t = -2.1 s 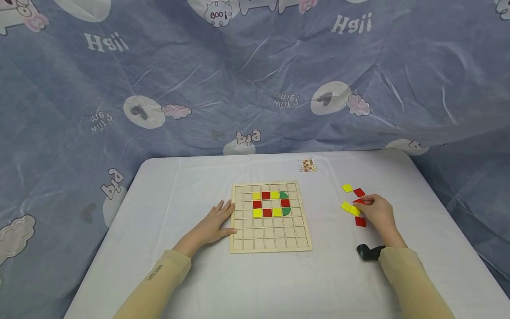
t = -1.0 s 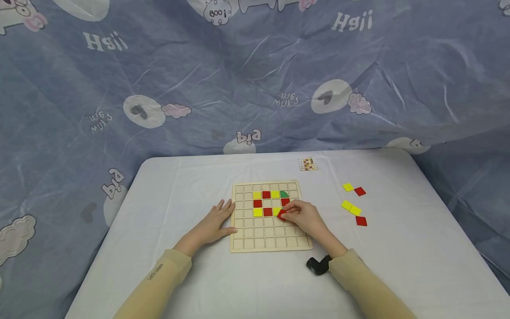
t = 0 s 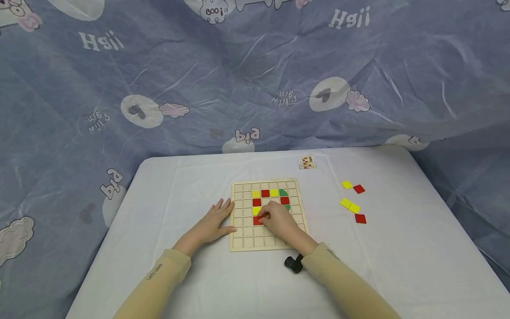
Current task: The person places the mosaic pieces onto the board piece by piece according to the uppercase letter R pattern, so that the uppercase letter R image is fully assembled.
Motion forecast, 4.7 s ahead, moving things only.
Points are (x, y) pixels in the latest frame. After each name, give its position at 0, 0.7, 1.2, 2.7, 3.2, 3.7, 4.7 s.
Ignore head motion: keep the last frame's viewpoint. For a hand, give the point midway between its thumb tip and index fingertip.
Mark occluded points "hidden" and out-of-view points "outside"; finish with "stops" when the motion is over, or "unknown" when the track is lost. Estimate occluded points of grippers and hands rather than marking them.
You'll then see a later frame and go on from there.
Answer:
yellow square tile: (346, 203) (346, 203) (345, 201) (272, 223) (258, 230) stops
right hand: (264, 221) (313, 199) (348, 201) (278, 222) (263, 229) (269, 226) (365, 217)

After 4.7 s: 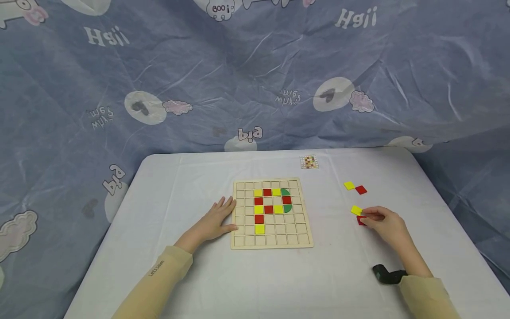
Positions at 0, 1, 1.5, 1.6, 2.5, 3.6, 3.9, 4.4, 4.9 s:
red square tile: (362, 221) (348, 221) (292, 230) (283, 231) (261, 240) stops
yellow square tile: (356, 210) (356, 210) (356, 210) (356, 210) (356, 210) (356, 208) (355, 208) (355, 208) (319, 209)
right hand: (367, 217) (352, 224) (298, 231) (290, 232) (267, 239) (347, 203) (360, 207) (358, 209) (324, 205)

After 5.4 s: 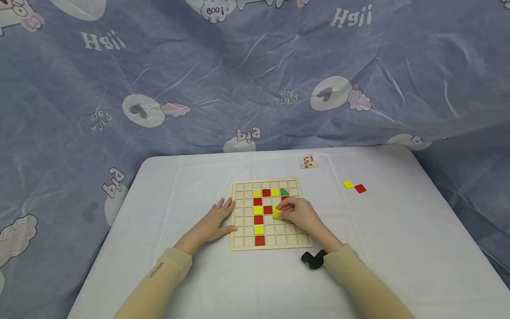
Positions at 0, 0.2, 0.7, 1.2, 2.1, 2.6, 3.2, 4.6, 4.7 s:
yellow square tile: (277, 214) (271, 217) stops
red square tile: (360, 188) (360, 188) (360, 188) (360, 188) (359, 188) (356, 188) (305, 206) (280, 229) (280, 229)
right hand: (284, 213) (276, 216) (274, 218) (306, 198) (367, 190) (364, 192) (313, 206) (305, 203) (318, 193)

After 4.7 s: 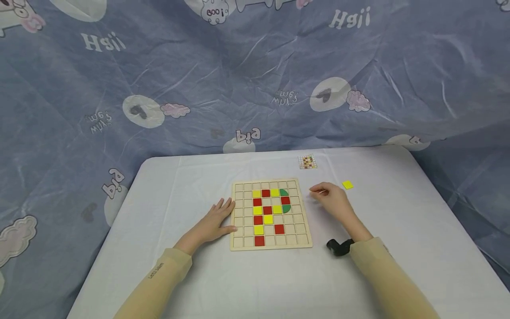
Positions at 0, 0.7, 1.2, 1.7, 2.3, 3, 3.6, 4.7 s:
yellow square tile: (347, 184) (348, 184) (345, 185) (317, 194) (293, 236) (292, 239) stops
right hand: (317, 193) (356, 186) (353, 186) (325, 195) (300, 236) (297, 238) (297, 233) (322, 163)

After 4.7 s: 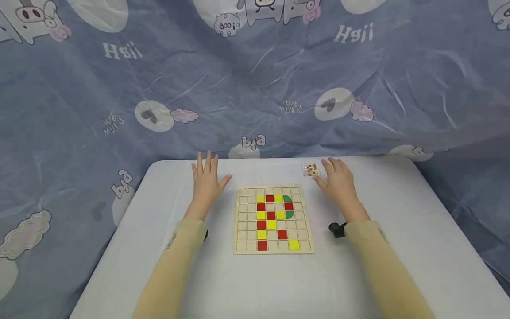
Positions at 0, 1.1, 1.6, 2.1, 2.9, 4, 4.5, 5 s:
wooden grid board: (273, 218) (273, 218) (273, 218) (273, 218) (273, 223) (362, 202) (384, 193) (399, 175)
red square tile: (261, 225) (261, 225) (261, 225) (261, 225) (261, 225) (347, 215) hidden hidden
yellow square tile: (262, 235) (262, 235) (262, 235) (262, 235) (262, 235) (350, 226) hidden hidden
red square tile: (262, 245) (262, 245) (262, 245) (262, 245) (262, 245) (353, 239) hidden hidden
yellow square tile: (272, 224) (272, 224) (272, 224) (272, 224) (272, 224) (357, 210) hidden hidden
red square tile: (282, 234) (282, 234) (282, 234) (282, 234) (282, 234) (371, 217) hidden hidden
yellow square tile: (294, 245) (294, 245) (294, 245) (294, 245) (294, 245) (390, 227) hidden hidden
right hand: (326, 169) (325, 171) (325, 175) (323, 177) (316, 225) (402, 194) (412, 181) (445, 174)

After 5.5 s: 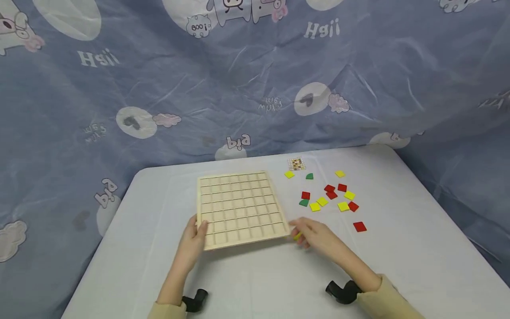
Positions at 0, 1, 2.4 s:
wooden grid board: (241, 207) (263, 214) (265, 211)
left hand: (211, 215) (234, 226) (237, 222)
right hand: (298, 223) (312, 189) (340, 178)

